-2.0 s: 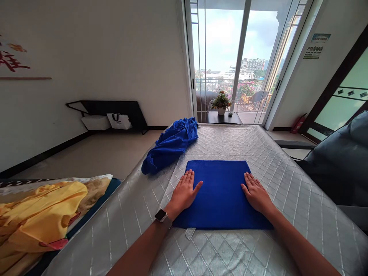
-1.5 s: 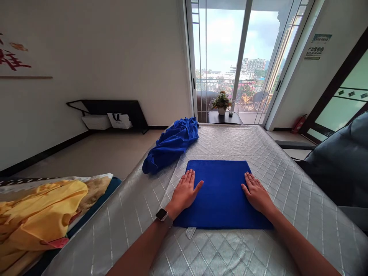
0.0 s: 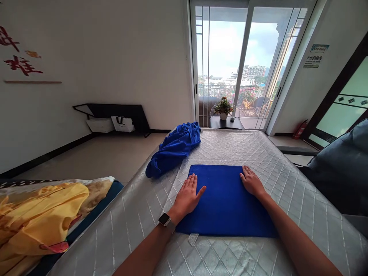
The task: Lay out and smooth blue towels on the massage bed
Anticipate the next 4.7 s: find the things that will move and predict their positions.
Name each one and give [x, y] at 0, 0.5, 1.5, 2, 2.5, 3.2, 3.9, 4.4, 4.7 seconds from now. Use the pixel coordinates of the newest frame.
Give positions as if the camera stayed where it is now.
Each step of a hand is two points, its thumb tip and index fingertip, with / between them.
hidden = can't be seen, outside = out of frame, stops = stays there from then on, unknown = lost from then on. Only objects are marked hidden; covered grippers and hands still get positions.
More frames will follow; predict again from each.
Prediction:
left hand: [205, 188]/[197, 176] [204, 188]/[196, 176] [253, 175]/[244, 168] [240, 174]/[231, 166] [205, 169]/[197, 163] stops

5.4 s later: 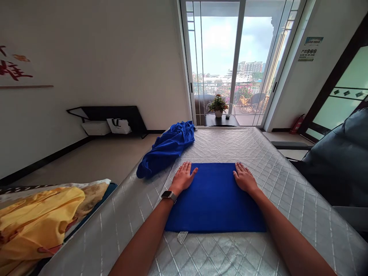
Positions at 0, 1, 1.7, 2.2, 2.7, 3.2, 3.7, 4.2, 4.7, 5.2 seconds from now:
left hand: [197, 169]/[192, 162] [203, 167]/[195, 161] [232, 173]/[226, 165] [201, 171]/[196, 164] [202, 171]/[197, 164] [202, 171]/[196, 164] [202, 171]/[196, 164] [202, 171]/[196, 163] [201, 170]/[195, 163] [252, 185]/[242, 173]

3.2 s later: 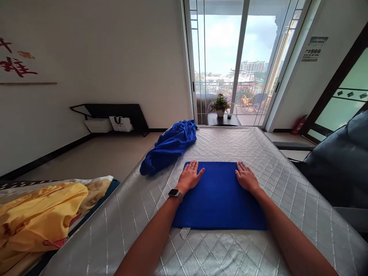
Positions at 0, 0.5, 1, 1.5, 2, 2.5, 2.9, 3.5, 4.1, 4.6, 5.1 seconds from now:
left hand: [203, 170]/[198, 162] [204, 169]/[198, 162] [204, 169]/[198, 162] [203, 169]/[197, 162] [253, 184]/[244, 172] [243, 181]/[236, 171] [210, 177]/[202, 168] [198, 176]/[190, 167] [198, 176]/[191, 167] [198, 176]/[191, 167] [223, 180]/[214, 169]
right hand: [236, 170]/[237, 163] [236, 171]/[237, 163] [236, 176]/[239, 168] [236, 176]/[239, 168] [238, 181]/[237, 170] [237, 177]/[238, 168] [237, 177]/[239, 168] [237, 177]/[239, 169] [239, 180]/[241, 170] [239, 186]/[241, 176] unknown

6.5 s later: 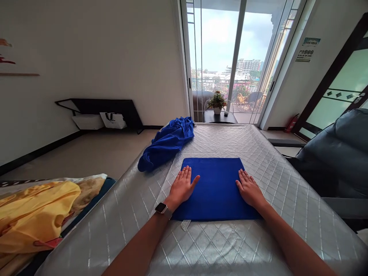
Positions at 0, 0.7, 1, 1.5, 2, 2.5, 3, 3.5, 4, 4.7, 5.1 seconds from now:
left hand: [199, 178]/[190, 168] [199, 178]/[192, 168] [199, 177]/[190, 168] [199, 178]/[191, 168] [199, 178]/[191, 168] [199, 178]/[191, 168] [199, 178]/[191, 168] [199, 178]/[190, 168] [199, 178]/[190, 168] [198, 178]/[191, 168] [209, 172]/[199, 163]

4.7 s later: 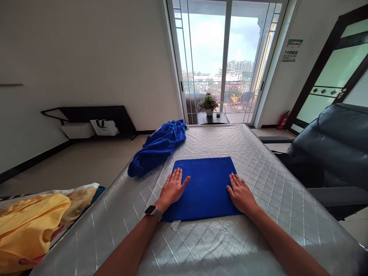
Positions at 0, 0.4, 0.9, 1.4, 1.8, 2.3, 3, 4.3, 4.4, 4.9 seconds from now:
left hand: [189, 179]/[182, 170] [199, 172]/[190, 165] [227, 192]/[221, 178] [186, 192]/[180, 179] [186, 192]/[179, 180] [186, 192]/[179, 180] [238, 207]/[232, 187] [182, 211]/[174, 192] [182, 211]/[174, 192] [179, 209]/[170, 191]
right hand: [228, 186]/[230, 176] [228, 186]/[229, 175] [229, 187]/[230, 176] [229, 187]/[230, 176] [229, 188]/[230, 176] [229, 200]/[232, 186] [231, 202]/[231, 188] [231, 193]/[232, 180] [229, 185]/[231, 173] [226, 179]/[229, 169]

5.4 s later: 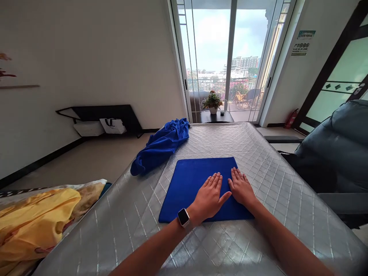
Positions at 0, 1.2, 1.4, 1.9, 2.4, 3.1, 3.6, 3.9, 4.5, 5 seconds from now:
left hand: [230, 194]/[224, 176] [186, 176]/[179, 168] [187, 176]/[179, 167] [187, 176]/[179, 167] [187, 177]/[179, 168] [235, 165]/[229, 158] [228, 166]/[223, 159] [199, 163]/[193, 158] [192, 163]/[187, 158] [189, 163]/[188, 158]
right hand: [230, 180]/[232, 170] [230, 180]/[232, 170] [230, 180]/[232, 170] [227, 164]/[229, 157] stops

